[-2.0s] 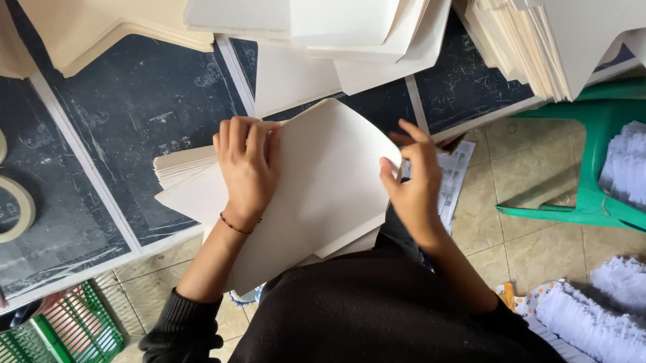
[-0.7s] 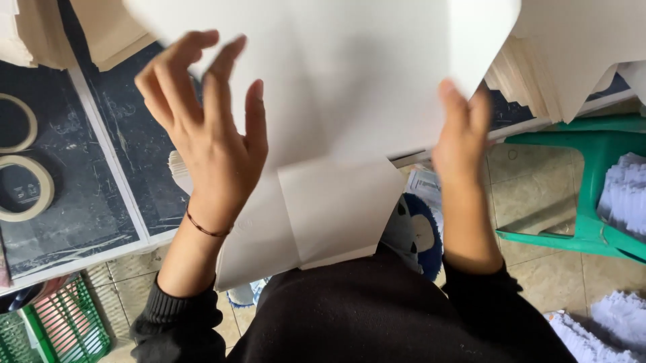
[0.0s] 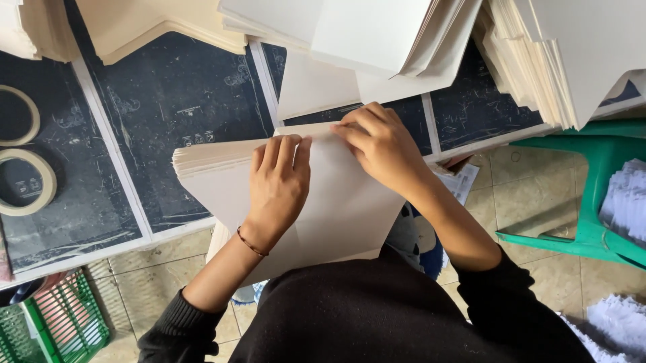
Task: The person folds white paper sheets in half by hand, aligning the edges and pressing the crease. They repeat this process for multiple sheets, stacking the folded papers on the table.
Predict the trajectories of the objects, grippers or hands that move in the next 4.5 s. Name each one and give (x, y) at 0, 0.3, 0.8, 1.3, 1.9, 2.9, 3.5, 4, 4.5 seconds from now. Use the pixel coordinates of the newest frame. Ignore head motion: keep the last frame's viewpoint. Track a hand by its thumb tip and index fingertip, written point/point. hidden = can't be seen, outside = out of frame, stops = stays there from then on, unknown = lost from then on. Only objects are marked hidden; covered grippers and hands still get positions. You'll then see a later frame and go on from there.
white die-cut paper sheet: (311, 202) (311, 205) (315, 207) (312, 190) (310, 190) (310, 190) (343, 57) (325, 37) (325, 37)
left hand: (300, 148)/(304, 143) (302, 148)/(306, 148) (320, 150)/(317, 146) (304, 131)/(300, 136) (299, 131)/(298, 133) (298, 126)/(295, 133) (288, 130)/(287, 121) (301, 143)/(303, 137) (297, 145)/(302, 138)
right hand: (347, 139)/(338, 134) (351, 134)/(344, 140) (369, 162)/(358, 158) (385, 177)/(398, 160) (391, 173)/(402, 168) (381, 199)/(382, 166) (452, 44)/(465, 16) (340, 135)/(336, 130) (353, 130)/(351, 136)

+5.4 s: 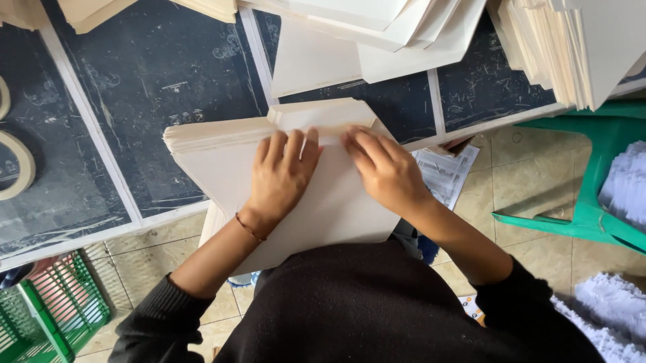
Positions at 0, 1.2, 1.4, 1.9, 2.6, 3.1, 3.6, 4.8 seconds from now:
white die-cut paper sheet: (311, 197) (303, 177) (288, 157) (317, 12) stops
white die-cut paper sheet: hidden hidden (337, 230) (337, 230) (307, 189) (301, 191) (307, 204) (303, 178)
left hand: (319, 142)/(312, 131) (291, 109)/(296, 112) (252, 93)/(256, 93) (295, 120)/(297, 104) (295, 136)/(301, 124) (289, 125)/(297, 124) (302, 148)/(302, 150) (288, 110)/(299, 107)
right hand: (348, 148)/(343, 141) (339, 185)/(360, 124) (383, 177)/(387, 158) (427, 29)/(446, 1) (349, 123)/(346, 116) (344, 115)/(350, 122) (338, 146)/(338, 143) (389, 156)/(403, 158)

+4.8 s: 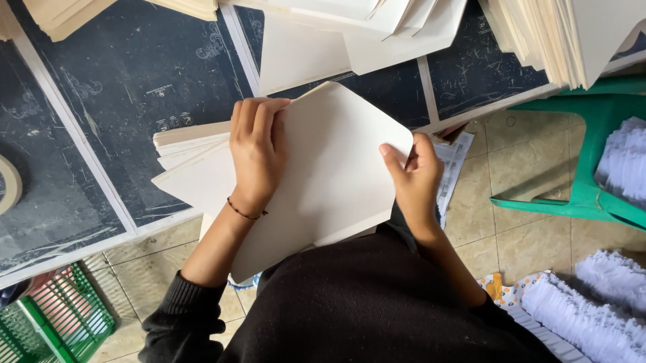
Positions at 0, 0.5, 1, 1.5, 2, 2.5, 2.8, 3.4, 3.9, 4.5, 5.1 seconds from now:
white die-cut paper sheet: (298, 176) (291, 179) (291, 181) (312, 50) (308, 1) stops
white die-cut paper sheet: hidden hidden hidden (297, 222) (290, 189) (294, 201) (293, 202) (304, 206) (297, 183) (290, 186) (298, 172)
left hand: (278, 108)/(289, 105) (278, 108)/(287, 105) (272, 111)/(285, 104) (222, 117)/(225, 90) (284, 127)/(284, 118) (288, 138)/(291, 136) (286, 125)/(285, 132) (302, 153)/(295, 144) (279, 110)/(286, 109) (280, 108)/(285, 105) (277, 103)/(282, 101)
right hand: (384, 148)/(398, 150) (320, 201)/(344, 138) (365, 179)/(390, 118) (424, 74)/(421, 52) (336, 106)/(328, 98) (332, 127)/(324, 123) (331, 117)/(332, 124) (327, 152)/(322, 143) (388, 153)/(398, 129) (308, 195)/(324, 139) (384, 170)/(404, 181)

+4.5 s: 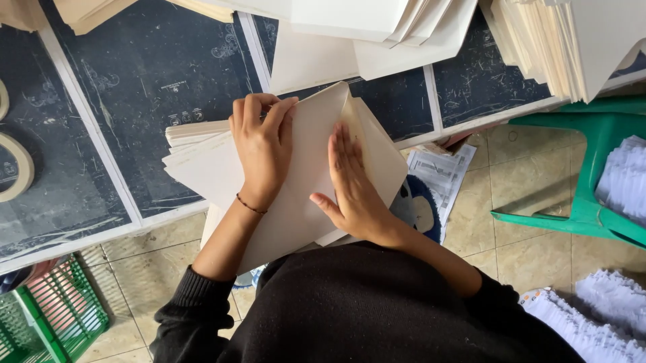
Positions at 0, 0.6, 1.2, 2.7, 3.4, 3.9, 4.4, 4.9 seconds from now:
white die-cut paper sheet: (295, 182) (304, 168) (297, 165) (324, 167) (309, 170) (301, 166) (293, 176) outside
left hand: (288, 106)/(293, 104) (285, 100)/(291, 99) (279, 97)/(274, 107) (358, 168)/(374, 146) (349, 167)/(348, 161) (337, 184)/(324, 173) (315, 153)/(316, 152) (272, 121)/(279, 108)
right hand: (311, 192)/(330, 138) (387, 172)/(405, 184) (392, 135)/(406, 134) (393, 131)/(410, 123) (354, 148)/(358, 161) (321, 189)/(343, 122) (380, 154)/(389, 137) outside

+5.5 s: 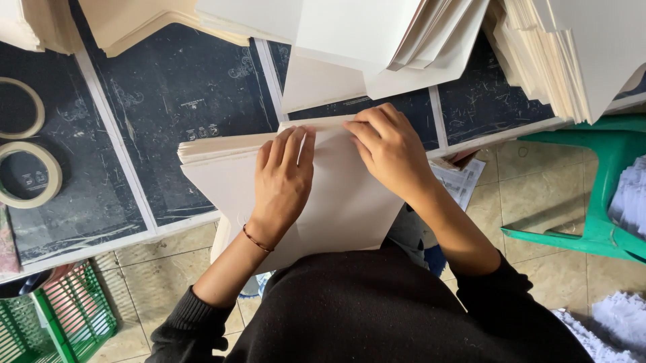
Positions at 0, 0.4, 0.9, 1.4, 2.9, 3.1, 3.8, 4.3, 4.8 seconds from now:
white die-cut paper sheet: (315, 197) (310, 200) (315, 201) (312, 199) (315, 182) (313, 181) (293, 168) (343, 41) (286, 38)
left hand: (301, 149)/(311, 134) (305, 135)/(309, 138) (307, 143)/(308, 130) (304, 144)/(305, 133) (299, 122)/(302, 125) (300, 125)/(303, 127) (261, 107)/(267, 108) (298, 133)/(302, 120) (304, 137)/(311, 128)
right hand: (353, 135)/(348, 128) (354, 128)/(356, 138) (350, 142)/(347, 134) (350, 138)/(343, 133) (399, 156)/(399, 161) (349, 175)/(369, 147) (378, 181)/(394, 146) (439, 48)/outside (349, 134)/(343, 122)

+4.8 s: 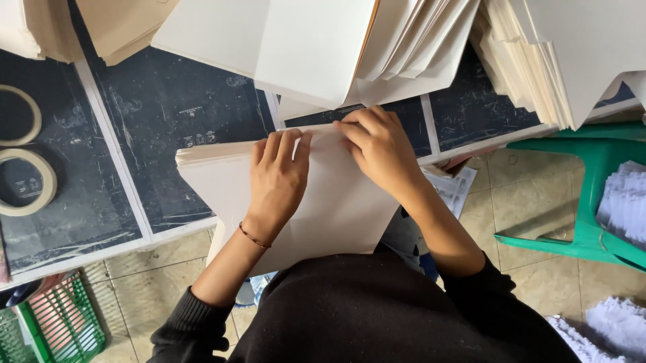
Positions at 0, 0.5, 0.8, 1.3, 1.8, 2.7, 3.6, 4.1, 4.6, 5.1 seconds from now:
white die-cut paper sheet: (311, 200) (307, 203) (309, 210) (303, 200) (297, 205) (282, 64) stops
white die-cut paper sheet: hidden hidden hidden hidden hidden (304, 216) (308, 210) (305, 210) (309, 221) (303, 193)
left hand: (301, 144)/(307, 135) (301, 143)/(301, 150) (305, 161)/(306, 159) (294, 133)/(291, 135) (296, 133)/(293, 135) (267, 120)/(264, 96) (298, 155)/(307, 144) (295, 150)/(305, 150) (306, 167)/(307, 172) (289, 127)/(289, 131)
right hand: (344, 141)/(338, 130) (343, 139)/(344, 146) (341, 161)/(338, 155) (386, 170)/(404, 165) (328, 196)/(354, 152) (383, 99)/(381, 81) (340, 147)/(337, 139) (340, 143)/(342, 151) (333, 166)/(333, 168) (387, 167)/(406, 166)

